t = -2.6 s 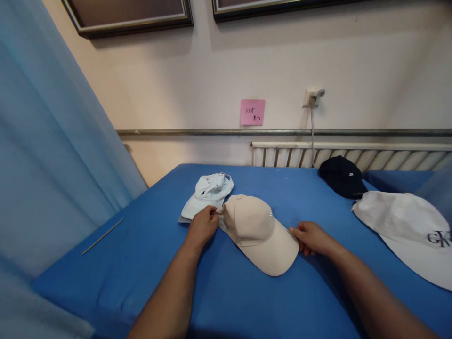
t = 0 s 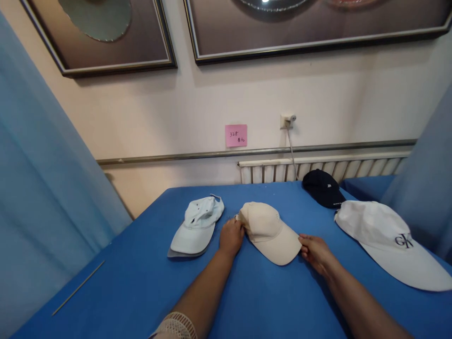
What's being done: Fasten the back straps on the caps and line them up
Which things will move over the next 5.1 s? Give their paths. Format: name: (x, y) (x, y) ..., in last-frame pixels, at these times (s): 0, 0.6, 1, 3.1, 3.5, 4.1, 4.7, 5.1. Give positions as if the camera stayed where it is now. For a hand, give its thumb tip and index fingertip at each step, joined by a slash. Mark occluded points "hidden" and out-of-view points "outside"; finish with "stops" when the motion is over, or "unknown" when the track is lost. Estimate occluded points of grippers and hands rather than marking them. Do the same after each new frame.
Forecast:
beige baseball cap: (268, 231) (268, 226) (267, 224) (291, 188) stops
light blue baseball cap: (198, 222) (198, 222) (198, 222) (198, 222) (198, 222) (203, 213) (262, 231) (260, 224)
left hand: (242, 228)/(243, 228) (239, 223)/(239, 221) (243, 219)/(239, 220) (249, 225)/(249, 224) (245, 226)/(246, 223) (203, 214)/(203, 212) (239, 223)/(245, 218) (239, 217)/(245, 211)
right hand: (294, 238)/(298, 238) (297, 236)/(300, 235) (295, 234)/(297, 231) (305, 203)/(305, 202) (290, 227)/(291, 221) (279, 236)/(278, 234) (308, 221)/(306, 217) (287, 225)/(286, 224)

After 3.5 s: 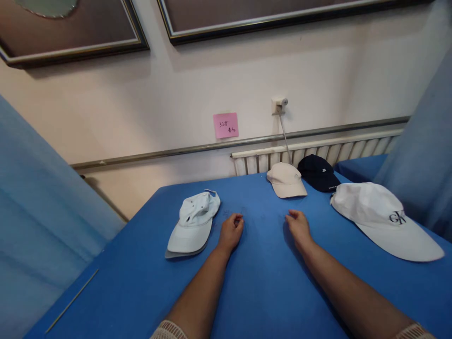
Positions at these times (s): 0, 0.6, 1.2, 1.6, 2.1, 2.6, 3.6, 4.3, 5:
light blue baseball cap: (194, 219) (197, 211) (259, 223) (256, 216) (260, 216) (259, 214) (260, 214) (258, 212) (254, 213)
left hand: (241, 220)/(243, 216) (197, 213)/(196, 210) (235, 218)/(241, 212) (234, 212)/(240, 205) (258, 230)/(252, 222) (234, 215)/(234, 211) (261, 237)/(258, 234) (262, 235)/(263, 233) (264, 235)/(267, 241)
right hand: (287, 216)/(287, 210) (277, 226)/(275, 224) (304, 208)/(302, 204) (284, 214)/(283, 213) (279, 220)/(280, 219) (285, 221)/(286, 219) (286, 228)/(289, 230) (283, 237)/(285, 238) (278, 224)/(277, 222)

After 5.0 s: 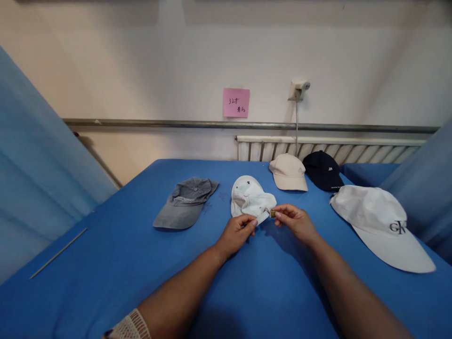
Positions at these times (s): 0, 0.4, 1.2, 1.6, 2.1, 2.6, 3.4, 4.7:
left hand: (258, 222)/(259, 228) (259, 224)/(259, 230) (259, 223)/(259, 226) (258, 223)/(259, 224) (258, 224)/(257, 227) (259, 225)/(258, 227) (260, 227)/(259, 228) (255, 219)/(253, 218)
right hand: (275, 214)/(273, 212) (274, 214)/(271, 213) (273, 216)/(270, 215) (272, 217)/(269, 217) (270, 218)/(268, 217) (266, 228)/(265, 219) (264, 229)/(262, 222) (270, 214)/(269, 211)

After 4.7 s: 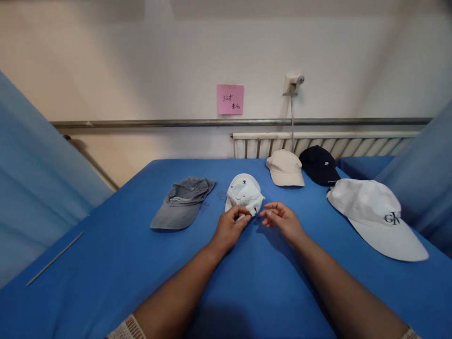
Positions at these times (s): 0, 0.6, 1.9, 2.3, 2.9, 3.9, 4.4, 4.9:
left hand: (251, 217)/(249, 215) (259, 227)/(259, 225) (255, 221)/(254, 215) (254, 221)/(252, 216) (257, 224)/(256, 220) (255, 223)/(254, 216) (253, 220)/(257, 215) (253, 220)/(254, 212)
right hand: (266, 211)/(265, 208) (257, 220)/(260, 223) (264, 217)/(262, 207) (263, 215)/(268, 211) (261, 214)/(262, 219) (258, 217)/(260, 214) (259, 214)/(261, 219) (263, 215)/(267, 212)

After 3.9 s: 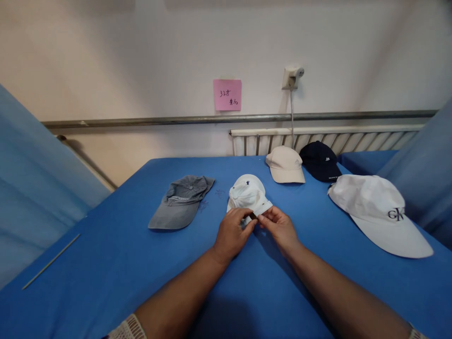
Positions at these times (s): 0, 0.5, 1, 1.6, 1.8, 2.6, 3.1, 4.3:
left hand: (255, 222)/(254, 215) (253, 219)/(256, 214) (253, 219)/(254, 211) (254, 219)/(256, 215) (254, 220)/(255, 212) (254, 217)/(255, 214) (254, 216)/(255, 209) (263, 215)/(258, 215)

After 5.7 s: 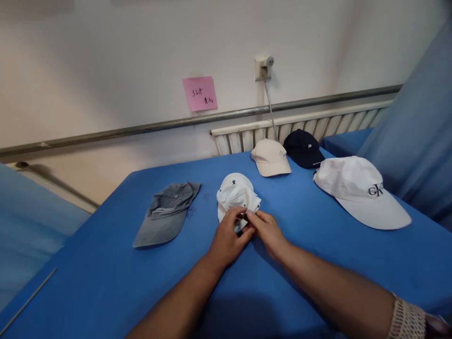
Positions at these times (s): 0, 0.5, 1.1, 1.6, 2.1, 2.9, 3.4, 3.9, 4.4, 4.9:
left hand: (251, 227)/(247, 211) (245, 223)/(248, 211) (245, 221)/(246, 210) (244, 219)/(240, 212) (244, 220)/(244, 213) (244, 220)/(246, 211) (245, 220)/(242, 208) (245, 222)/(245, 209) (240, 221)/(241, 208) (238, 218)/(239, 206)
right hand: (247, 211)/(244, 219) (249, 209)/(250, 218) (249, 211)/(250, 217) (246, 214)/(248, 218) (245, 216)/(248, 219) (244, 215)/(248, 215) (244, 215)/(249, 218) (245, 214)/(249, 218) (254, 205)/(252, 210) (246, 213)/(248, 211)

